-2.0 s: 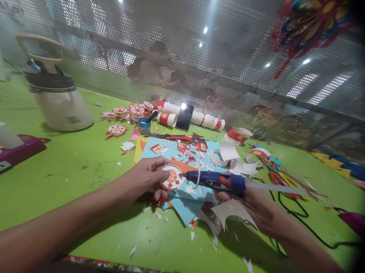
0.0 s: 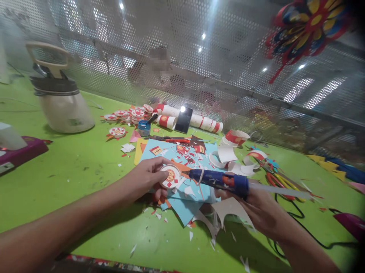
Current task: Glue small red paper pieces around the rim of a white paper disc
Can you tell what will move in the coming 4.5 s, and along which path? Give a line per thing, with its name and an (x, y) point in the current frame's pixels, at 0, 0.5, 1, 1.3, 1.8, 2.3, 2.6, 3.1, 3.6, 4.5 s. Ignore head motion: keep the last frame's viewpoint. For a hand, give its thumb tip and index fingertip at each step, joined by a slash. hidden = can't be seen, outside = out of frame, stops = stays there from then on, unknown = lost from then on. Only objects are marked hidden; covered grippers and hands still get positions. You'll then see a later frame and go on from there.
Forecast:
white paper disc with red decorations: (171, 177) (168, 169) (164, 163) (163, 162) (162, 163) (162, 165) (163, 164) (165, 168) (169, 179) (169, 182)
blue hot glue gun: (221, 181) (246, 163) (223, 165) (224, 168) stops
small red paper piece: hidden hidden hidden hidden hidden hidden (173, 188) (178, 177) (181, 174) (176, 179)
cut-up red and white paper cup scrap: (231, 210) (244, 186) (235, 187) (232, 190) stops
left hand: (175, 173)/(174, 170) (171, 167)/(168, 158) (166, 162)/(168, 155) (163, 164)/(166, 156) (163, 164)/(167, 155) (163, 165)/(167, 157) (163, 165)/(165, 159) (166, 169)/(169, 161) (172, 179)/(178, 180) (170, 184)/(177, 179)
right hand: (219, 189)/(222, 200) (242, 169)/(240, 164) (231, 175)/(224, 165) (230, 171)/(224, 168) (176, 187)/(175, 191) (174, 190)/(175, 198) (177, 190)/(175, 194) (182, 179)/(178, 183) (184, 175)/(179, 177) (181, 182)/(174, 183)

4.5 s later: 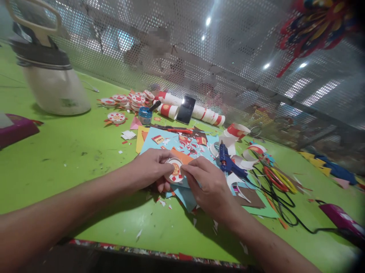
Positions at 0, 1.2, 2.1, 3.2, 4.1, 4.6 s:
left hand: (176, 172)/(182, 167) (180, 174)/(183, 170) stops
right hand: (188, 170)/(180, 171) (188, 172)/(189, 180) (189, 173)/(187, 176) (187, 175)/(181, 179) (188, 175)/(184, 183) (192, 174)/(184, 178)

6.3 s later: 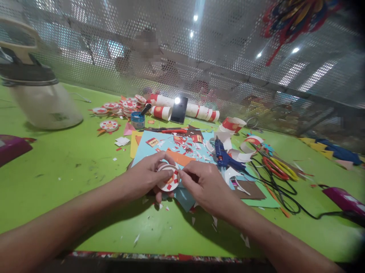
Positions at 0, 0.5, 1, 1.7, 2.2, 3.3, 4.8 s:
white paper disc with red decorations: (168, 178) (167, 178) (166, 179) (167, 177) (167, 177) (171, 168) (166, 163)
small red paper piece: (176, 180) (175, 181) (173, 182) (173, 183) (173, 183) (172, 177) (167, 171)
left hand: (179, 172)/(175, 169) (180, 172)/(174, 172) (180, 172)/(174, 173) (174, 176)/(177, 172) (176, 176)/(177, 175) (177, 161)/(178, 163) (170, 161)/(172, 153)
right hand: (182, 172)/(190, 186) (180, 175)/(185, 187) (178, 175)/(184, 188) (178, 176)/(183, 189) (179, 174)/(187, 190) (179, 165)/(183, 172) (236, 151)/(232, 150)

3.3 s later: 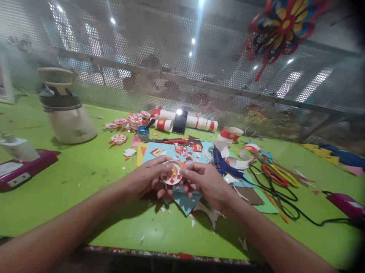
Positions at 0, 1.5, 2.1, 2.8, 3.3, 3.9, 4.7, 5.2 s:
blue hot glue gun: (221, 164) (221, 164) (231, 153) (224, 173) (214, 174) (213, 176) (209, 185) (207, 183)
cut-up red and white paper cup scrap: (229, 179) (229, 179) (228, 174) (234, 194) (223, 196) (222, 198) (216, 207) (215, 207)
left hand: (176, 167)/(178, 169) (171, 167)/(173, 160) (173, 167)/(173, 164) (176, 170)/(176, 170) (177, 170)/(176, 174) stops
right hand: (178, 169)/(182, 176) (232, 158)/(228, 158) (234, 161)/(228, 153) (225, 183)/(214, 179) (213, 185)/(208, 187) (213, 186)/(209, 187) (212, 192)/(204, 189) (213, 192)/(203, 186)

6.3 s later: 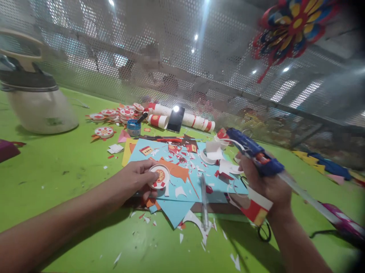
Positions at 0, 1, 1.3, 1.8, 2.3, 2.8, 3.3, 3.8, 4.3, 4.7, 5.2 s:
white paper disc with red decorations: (159, 177) (153, 169) (151, 168) (151, 168) (156, 175) (159, 178) (159, 179) (159, 179) stops
blue hot glue gun: (254, 153) (214, 166) stops
small red paper piece: (174, 185) (174, 185) (161, 188) (167, 178) (173, 166) (165, 179) (165, 180) (166, 182) stops
left hand: (167, 174)/(161, 177) (157, 170)/(151, 168) (155, 170)/(153, 167) (155, 170)/(153, 168) (161, 177)/(158, 176) (160, 182)/(160, 179) (161, 181)/(162, 178) (164, 178)/(163, 179) stops
right hand: (241, 158)/(242, 155) (189, 179)/(190, 185) (167, 189)/(164, 193) (167, 192)/(166, 200) (179, 172)/(174, 174) (173, 180)/(167, 182) (172, 181)/(167, 182) (172, 182)/(169, 188) (171, 181)/(173, 187) (174, 183)/(169, 186) (172, 183)/(170, 188)

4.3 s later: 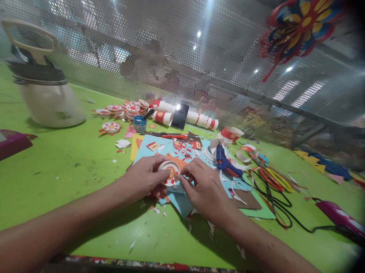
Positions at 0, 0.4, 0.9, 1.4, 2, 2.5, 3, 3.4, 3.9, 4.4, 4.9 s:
right hand: (180, 175)/(182, 181) (183, 177)/(178, 180) (182, 177)/(179, 182) (183, 178)/(178, 184) (183, 179)/(177, 183) (185, 177)/(179, 183) (185, 181)/(177, 186) (186, 182)/(181, 190) (181, 177)/(182, 178) (182, 178)/(181, 183) (182, 177)/(182, 183)

